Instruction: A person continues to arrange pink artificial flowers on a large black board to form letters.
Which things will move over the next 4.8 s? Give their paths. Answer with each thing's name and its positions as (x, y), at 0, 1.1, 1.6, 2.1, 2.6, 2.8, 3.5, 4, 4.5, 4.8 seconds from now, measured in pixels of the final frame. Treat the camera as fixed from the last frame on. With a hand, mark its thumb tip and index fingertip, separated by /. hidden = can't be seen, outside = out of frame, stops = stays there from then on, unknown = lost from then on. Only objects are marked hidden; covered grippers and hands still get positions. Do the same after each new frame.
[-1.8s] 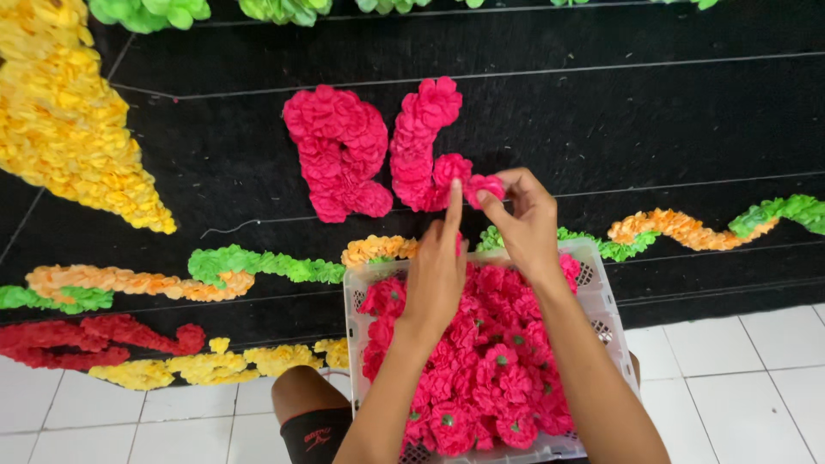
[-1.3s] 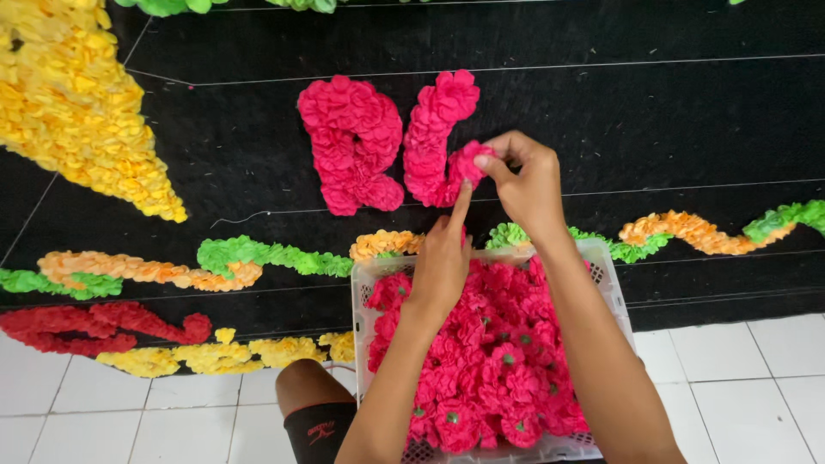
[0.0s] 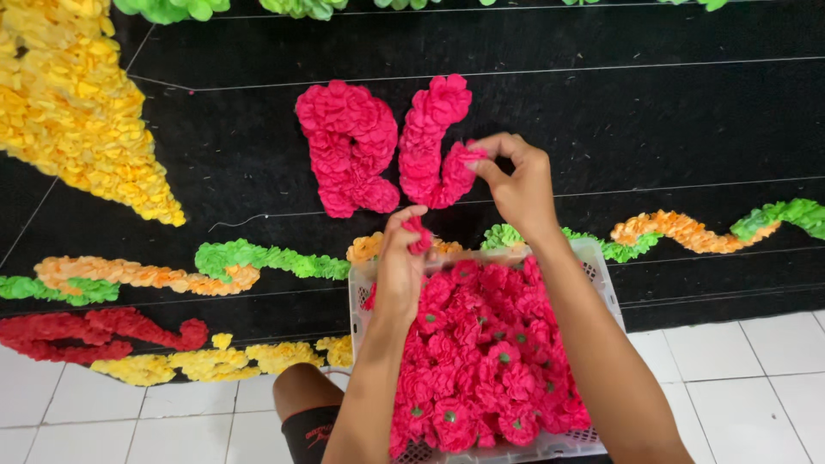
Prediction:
pink artificial flower: (416, 235) (463, 145) (467, 143) (465, 140) (467, 134) stops
pink artificial flower: hidden hidden hidden hidden hidden hidden (476, 311) (475, 313) (499, 300) (460, 265)
pink artificial flower: hidden hidden hidden hidden hidden hidden hidden (448, 302) (425, 261) (426, 285)
left hand: (419, 239)/(425, 216) (457, 223)/(462, 176) (460, 226)/(464, 173) (465, 221)/(462, 170) (471, 291)/(465, 272) (450, 341)/(443, 323) (417, 305)/(436, 301) (457, 315)/(451, 300) (419, 274)/(416, 268) (454, 279)/(451, 267)
right hand: (469, 168)/(469, 157) (467, 154)/(471, 147) (471, 147)/(475, 144) (476, 144)/(481, 146) (462, 143)/(492, 152) (473, 150)/(496, 164) (484, 315)/(481, 304) (475, 325)/(471, 305) (500, 306)/(500, 299) (454, 287)/(457, 267)

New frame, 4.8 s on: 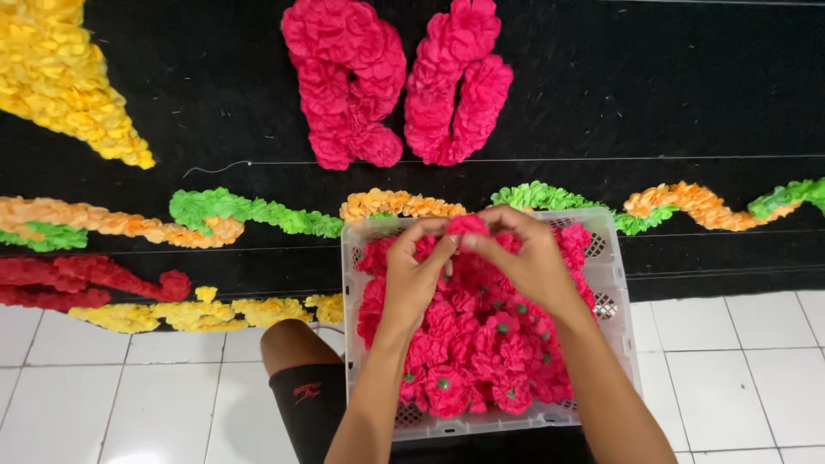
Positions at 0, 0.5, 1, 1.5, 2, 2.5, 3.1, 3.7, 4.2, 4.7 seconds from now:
pink artificial flower: (467, 228) (495, 77) (493, 54) (493, 54) hidden hidden hidden hidden hidden hidden
pink artificial flower: (427, 247) (426, 241) (426, 211) (480, 187) (507, 56) (497, 35) (497, 35) (497, 35) hidden hidden
pink artificial flower: hidden hidden hidden hidden hidden hidden hidden (521, 226) (521, 203) (525, 210)
pink artificial flower: hidden hidden hidden hidden hidden hidden hidden (494, 273) (469, 244) (478, 236)
left hand: (457, 243)/(455, 230) (432, 251)/(444, 234) (432, 225)/(417, 167) (444, 243)/(437, 196) (459, 273)/(456, 273) (448, 288)/(432, 257) (449, 283)/(447, 288) (494, 284)/(490, 244) (475, 262)/(467, 237) (515, 235)/(493, 207)
right hand: (458, 252)/(462, 231) (496, 83)/(495, 81) (493, 84)/(520, 93) (479, 200)/(479, 192) (498, 59)/(506, 53) (511, 41)/(538, 61) (481, 20)/(549, 84) (531, 228)/(537, 223) (521, 212)/(526, 195) (512, 227)/(514, 214)

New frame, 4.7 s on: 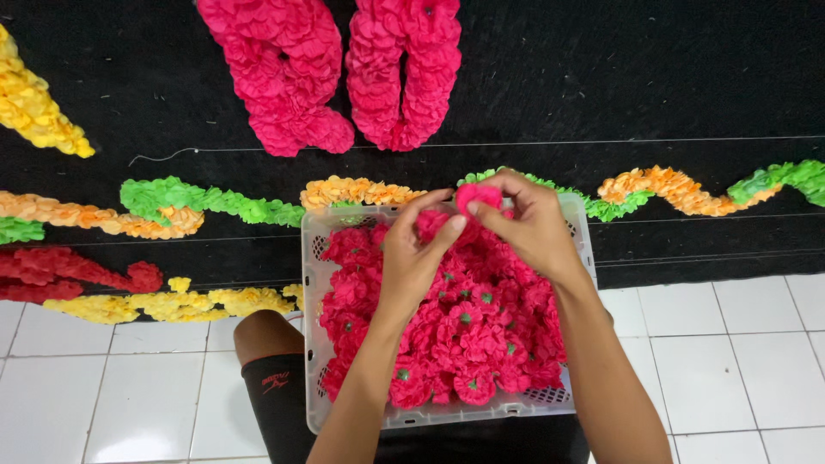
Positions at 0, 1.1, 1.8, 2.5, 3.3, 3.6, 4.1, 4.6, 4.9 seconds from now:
pink artificial flower: (478, 198) (466, 150) (466, 127) (463, 134) (463, 134) hidden hidden hidden hidden
pink artificial flower: (432, 226) (430, 231) (443, 235) (472, 168) (475, 122) (473, 130) (472, 123) (468, 129) (468, 129)
pink artificial flower: hidden hidden hidden hidden hidden (386, 280) (403, 251) (411, 227) (414, 233)
left hand: (466, 225)/(449, 195) (434, 245)/(431, 222) (443, 243)/(440, 225) (424, 298)/(392, 270) (405, 317)/(374, 269) (403, 287)/(404, 266) (412, 222)/(415, 211) (405, 196)/(410, 205) (401, 203)/(408, 220)
right hand: (467, 216)/(469, 203) (471, 155)/(470, 149) (468, 133)/(489, 129) (464, 182)/(472, 170) (475, 130)/(479, 128) (473, 131)/(479, 135) (473, 133)/(472, 119) (462, 173)/(462, 175) (434, 269)/(400, 251)

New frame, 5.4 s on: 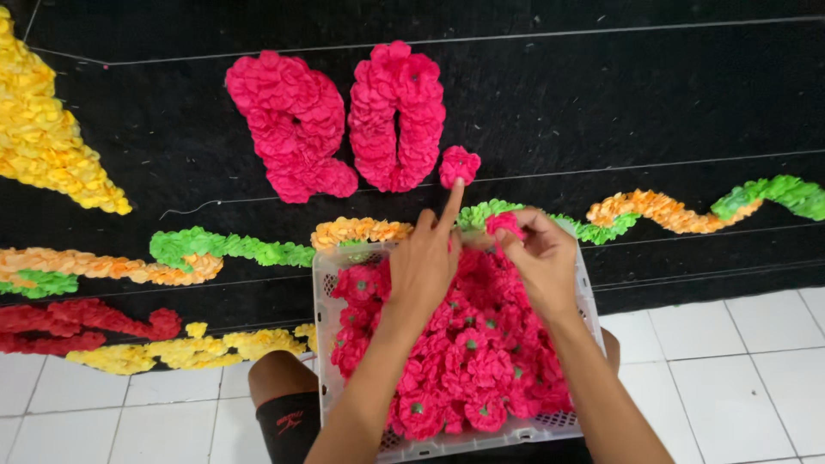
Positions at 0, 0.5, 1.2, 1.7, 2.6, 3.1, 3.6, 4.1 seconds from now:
pink artificial flower: (503, 226) (500, 214) (457, 144) (495, 155) (488, 190) (466, 160) (462, 149) (464, 153)
pink artificial flower: hidden (435, 236) (432, 254) (445, 245) (441, 263) (438, 272) (444, 251) (457, 230)
left hand: (454, 241)/(462, 187) (458, 226)/(462, 221) (436, 258)/(439, 242) (450, 260)/(454, 205) (468, 253)/(460, 182) (451, 282)/(452, 265) (453, 251)/(447, 241) (457, 221)/(454, 208)
right hand: (498, 235)/(503, 229) (498, 221)/(499, 208) (461, 159)/(473, 151) (492, 168)/(502, 147) (489, 198)/(491, 188) (464, 162)/(468, 155) (469, 154)/(484, 158) (458, 227)/(458, 219)

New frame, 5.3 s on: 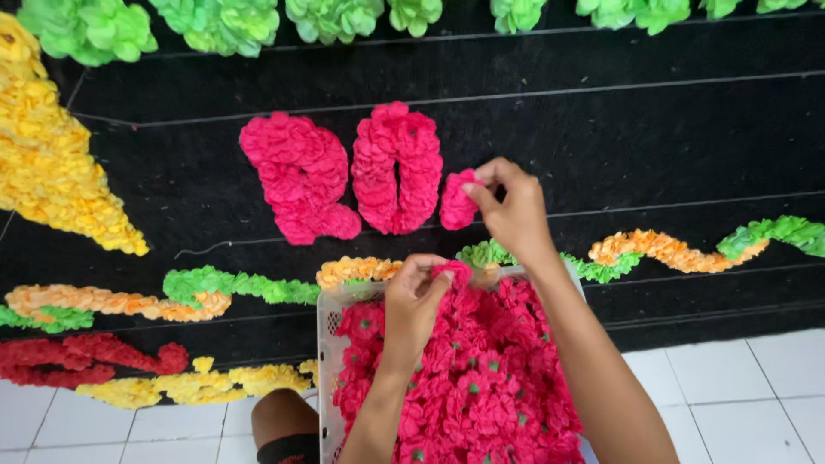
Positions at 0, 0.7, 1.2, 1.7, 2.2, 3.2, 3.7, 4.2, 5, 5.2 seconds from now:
pink artificial flower: (451, 273) (473, 210) (462, 176) (462, 175) (462, 175) (462, 175) (462, 175) (462, 175) hidden hidden
pink artificial flower: hidden hidden hidden hidden hidden hidden (432, 306) (441, 320) (465, 172) (465, 165)
pink artificial flower: hidden hidden hidden hidden hidden hidden (425, 326) (440, 337) (428, 302) (431, 301)
pink artificial flower: hidden hidden hidden hidden hidden hidden (431, 349) (440, 363) (429, 329) (436, 324)
left hand: (453, 280)/(448, 268) (463, 247)/(463, 216) (463, 255)/(461, 206) (457, 263)/(458, 216) (469, 284)/(464, 232) (410, 357)/(412, 352) (421, 315)/(424, 312) (441, 327)/(444, 334) (409, 300)/(411, 304) (415, 306)/(407, 305)
right hand: (466, 194)/(474, 189) (475, 217)/(472, 210) (459, 182)/(472, 179) (498, 203)/(507, 228) (477, 195)/(488, 221) (478, 206)/(479, 206) (457, 315)/(455, 287) (465, 332)/(453, 312) (467, 184)/(474, 175) (470, 172)/(479, 175)

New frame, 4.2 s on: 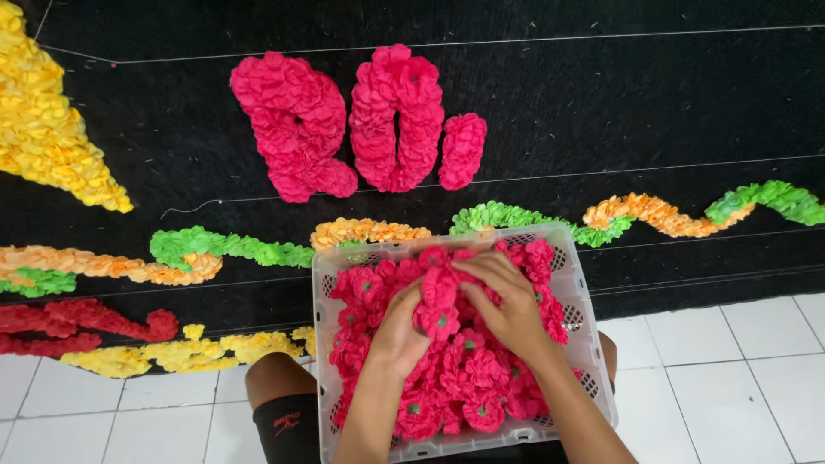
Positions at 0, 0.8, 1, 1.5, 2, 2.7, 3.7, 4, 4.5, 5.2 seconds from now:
pink artificial flower: (441, 277) (468, 126) (467, 119) (466, 116) (466, 116) (466, 116) (466, 116) hidden hidden hidden
pink artificial flower: (438, 295) (426, 262) (429, 262) (413, 252) (446, 266) (485, 242) (480, 139) (466, 119) (474, 101) hidden
pink artificial flower: (438, 321) (427, 289) (433, 285) (427, 276) (439, 279) (461, 254) (458, 203) (458, 202) (469, 183) (472, 103)
left hand: (439, 287)/(442, 293) (406, 262)/(408, 265) (412, 268)/(403, 267) (413, 234)/(423, 232) (428, 244)/(438, 252) (462, 267)/(450, 261) (458, 217)/(462, 159) (457, 217)/(460, 163) (467, 199)/(440, 138) (464, 199)/(468, 136)
right hand: (464, 290)/(452, 270) (469, 141)/(476, 131) (471, 128)/(480, 131) (464, 186)/(469, 186) (459, 271)/(457, 265) (493, 240)/(485, 238) (480, 152)/(482, 139) (467, 133)/(472, 122) (474, 184)/(477, 172) (475, 111)/(482, 107)

